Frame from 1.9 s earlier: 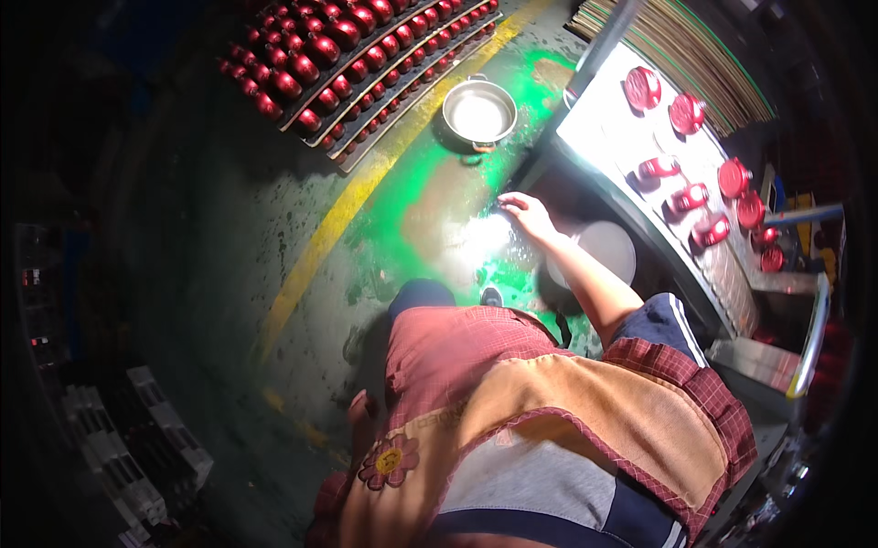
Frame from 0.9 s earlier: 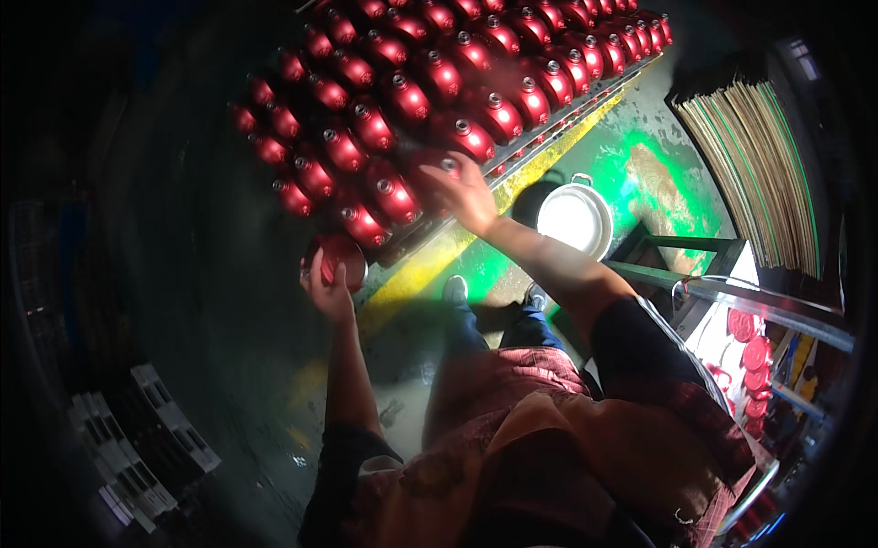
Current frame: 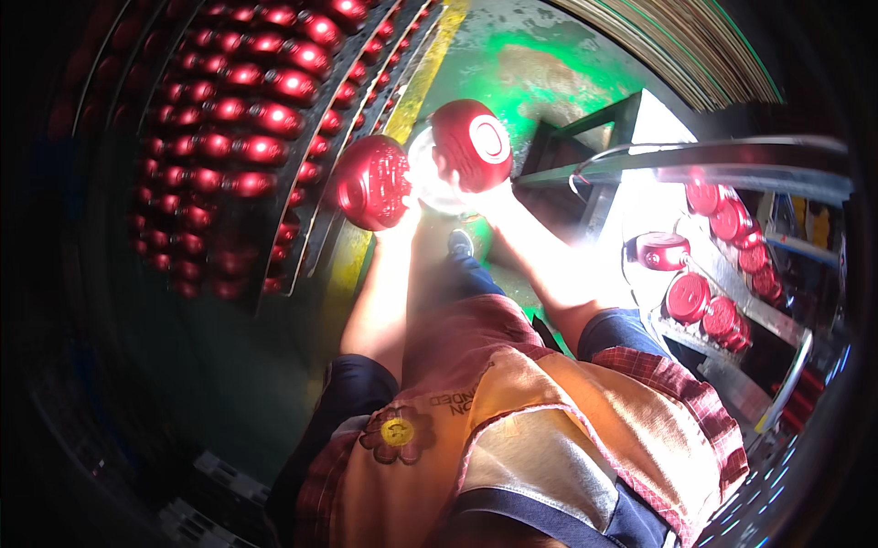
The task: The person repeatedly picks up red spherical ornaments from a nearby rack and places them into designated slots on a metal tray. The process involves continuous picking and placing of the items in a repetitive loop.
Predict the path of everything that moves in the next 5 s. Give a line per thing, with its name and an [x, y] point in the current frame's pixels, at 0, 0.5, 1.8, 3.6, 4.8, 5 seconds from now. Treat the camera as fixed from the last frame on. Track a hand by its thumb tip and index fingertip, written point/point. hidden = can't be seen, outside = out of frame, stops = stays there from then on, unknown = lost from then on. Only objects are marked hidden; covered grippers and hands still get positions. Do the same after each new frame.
red round bottle: [373, 182] [406, 193] [697, 286] hidden hidden hidden
red round bottle: [471, 145] [591, 262] [717, 300] hidden hidden hidden
red round bottle: hidden hidden hidden [241, 281] [436, 175] [440, 179]
red round bottle: hidden hidden hidden [250, 210] [549, 163] [572, 185]
left hand: [357, 188]/[390, 164] [387, 187]/[433, 170] [683, 292]/[697, 293] [268, 281]/[239, 273] [404, 176]/[447, 152] [404, 180]/[451, 154]
right hand: [495, 141]/[447, 139] [601, 249]/[590, 234] [698, 303]/[726, 290] [271, 223]/[242, 224] [550, 145]/[515, 134] [561, 162]/[532, 146]

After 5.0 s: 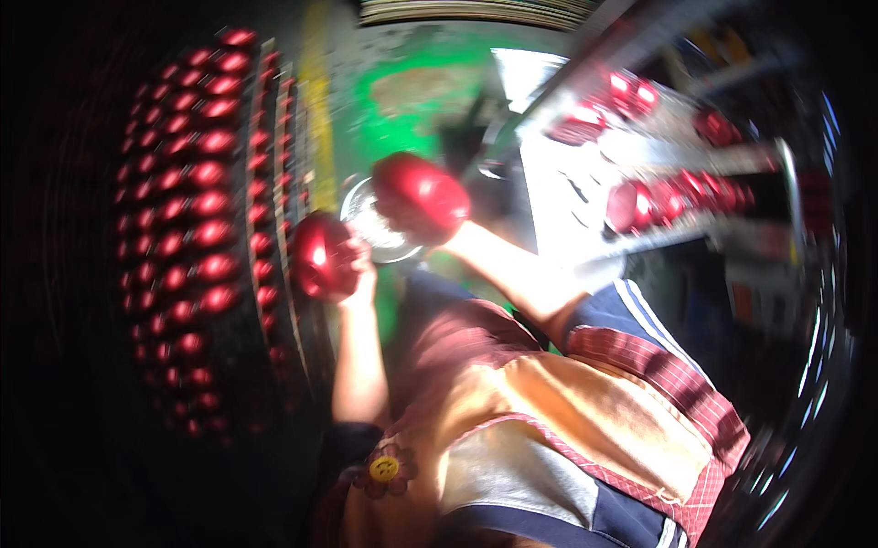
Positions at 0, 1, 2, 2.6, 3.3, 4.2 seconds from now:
red round bottle: [325, 255] [625, 204] [664, 103] [664, 103] [664, 103] hidden
red round bottle: [420, 199] [687, 102] [674, 107] [674, 107] [674, 107] hidden
left hand: [305, 269]/[330, 228] [571, 211]/[530, 170] [633, 138]/[635, 117] [671, 183]/[669, 170] [685, 201]/[684, 191] [340, 452]/[313, 466]
right hand: [409, 183]/[376, 186] [653, 100]/[659, 88] [624, 97]/[636, 88] [683, 177]/[695, 159] [694, 204]/[701, 199] [325, 336]/[285, 332]

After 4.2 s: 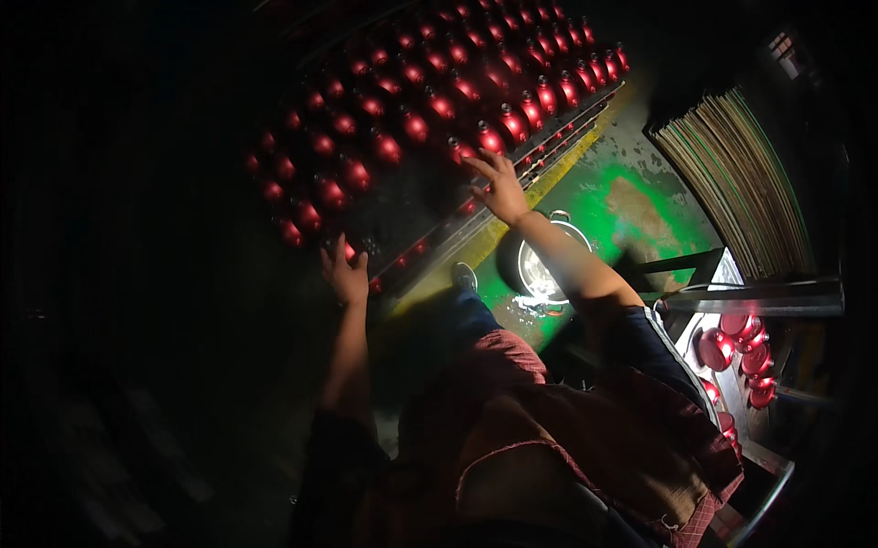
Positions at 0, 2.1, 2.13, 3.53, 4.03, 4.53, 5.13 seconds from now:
red round bottle: [344, 252] [526, 234] [527, 239] [732, 298] [717, 294] [717, 294] hidden
red round bottle: [462, 153] [670, 372] [676, 386] [731, 314] [731, 314] [731, 314] hidden
left hand: [364, 261]/[343, 239] [552, 237]/[572, 238] [552, 245]/[570, 243] [744, 358]/[757, 349] [699, 421]/[705, 420] [642, 401]/[649, 396] [382, 197]/[376, 181]
right hand: [479, 196]/[473, 163] [694, 384]/[696, 362] [697, 401]/[701, 379] [704, 418]/[723, 424] [710, 425]/[723, 431] [694, 426]/[707, 425] [498, 192]/[499, 162]

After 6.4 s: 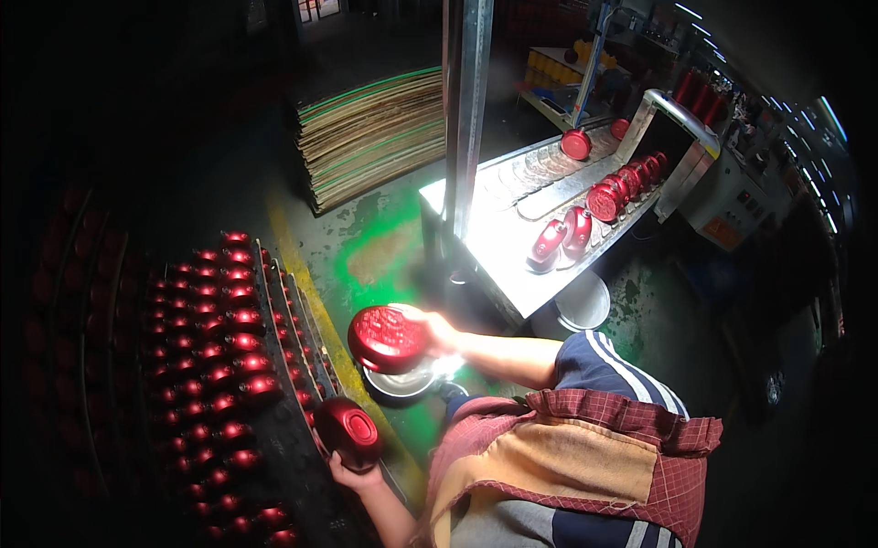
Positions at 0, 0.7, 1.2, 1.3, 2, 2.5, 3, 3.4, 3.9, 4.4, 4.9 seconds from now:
red round bottle: [348, 432] [360, 348] [414, 376] [447, 353] [567, 233] [579, 229] hidden hidden hidden hidden hidden
red round bottle: [388, 338] [401, 286] [552, 290] [582, 271] [587, 211] [600, 204] hidden hidden hidden hidden hidden
red round bottle: hidden hidden hidden hidden hidden hidden hidden hidden [280, 525] [308, 501] [344, 401]
red round bottle: [260, 382] [260, 382] [260, 382] [260, 382] [260, 382] [260, 382] [260, 382] [260, 382] [260, 393] [291, 396] [374, 316]
left hand: [335, 455]/[315, 430] [346, 362]/[358, 327] [394, 381]/[399, 368] [426, 357]/[419, 339] [577, 244]/[580, 230] [581, 231]/[581, 216] [504, 347]/[500, 339] [309, 508]/[289, 511] [285, 505]/[265, 514] [311, 506]/[287, 511] [328, 421]/[340, 382]
right hand: [401, 312]/[385, 307] [401, 277]/[382, 283] [556, 279]/[544, 274] [585, 264]/[580, 253] [572, 231]/[571, 215] [588, 223]/[588, 203] [562, 269]/[559, 256] [364, 371]/[338, 363] [272, 399]/[252, 401] [297, 399]/[275, 383] [369, 331]/[355, 324]

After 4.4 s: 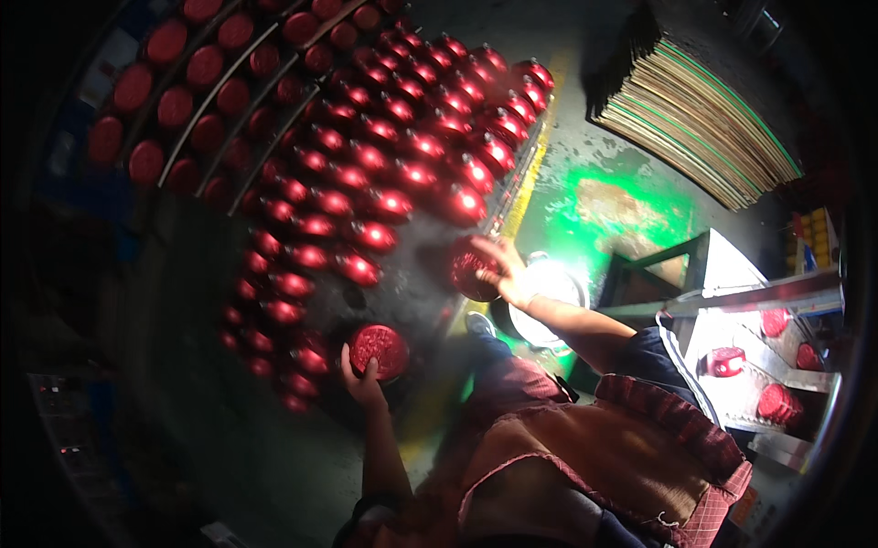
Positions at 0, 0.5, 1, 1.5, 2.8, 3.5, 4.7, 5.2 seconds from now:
red round bottle: [376, 352] [528, 332] [550, 316] [627, 385] [756, 399] hidden hidden hidden
red round bottle: [476, 267] [641, 316] [668, 327] [720, 461] [771, 398] hidden hidden hidden
red round bottle: hidden hidden hidden hidden hidden hidden [321, 358] [453, 406]
red round bottle: hidden hidden hidden hidden hidden hidden [384, 270] [565, 344]
left hand: [374, 359]/[345, 343] [497, 335]/[543, 313] [541, 317]/[573, 302] [625, 380]/[623, 353] [761, 390]/[767, 385] [651, 429]/[654, 421] [338, 359]/[319, 348] [432, 419]/[420, 385]
right hand: [479, 275]/[475, 242] [618, 310]/[612, 289] [662, 309]/[657, 301] [724, 460]/[728, 450] [756, 391]/[766, 395] [714, 416]/[722, 403] [384, 275]/[360, 261] [556, 379]/[552, 347]

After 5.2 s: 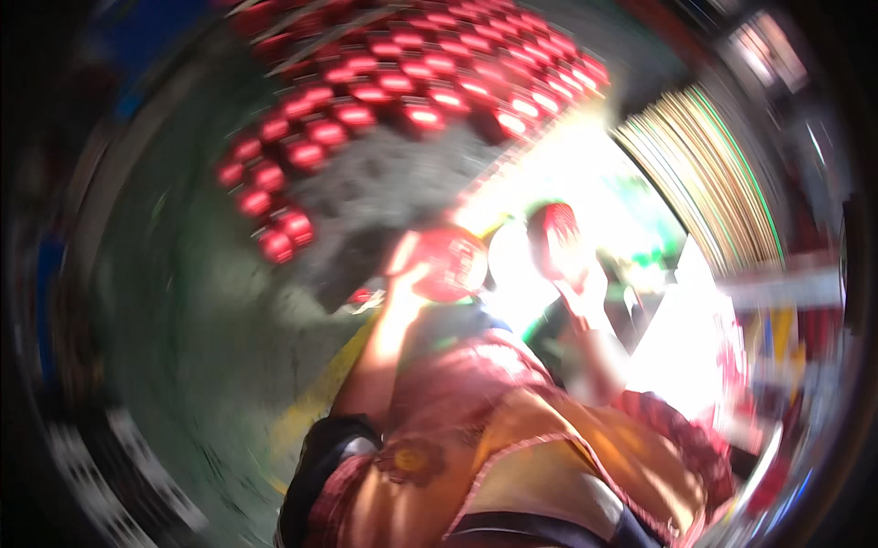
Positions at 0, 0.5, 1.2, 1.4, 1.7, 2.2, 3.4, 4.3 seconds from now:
red round bottle: [446, 263] [547, 218] [558, 247] [580, 301] [651, 398] [692, 395] hidden hidden
red round bottle: [556, 241] [616, 237] [653, 323] [645, 388] [682, 440] [699, 410] hidden hidden
red round bottle: hidden hidden hidden hidden hidden hidden [300, 213] [338, 218]
red round bottle: hidden hidden hidden hidden hidden hidden [499, 117] [434, 134]
left hand: [424, 266]/[421, 237] [533, 213]/[561, 211] [545, 238]/[572, 240] [573, 287]/[591, 290] [661, 388]/[664, 368] [680, 409]/[695, 403] [311, 247]/[295, 235] [336, 224]/[317, 205]
right hand: [540, 270]/[544, 242] [600, 245]/[605, 227] [663, 315]/[653, 296] [665, 393]/[656, 374] [686, 448]/[694, 443] [689, 407]/[704, 405] [460, 175]/[457, 152] [443, 131]/[446, 110]

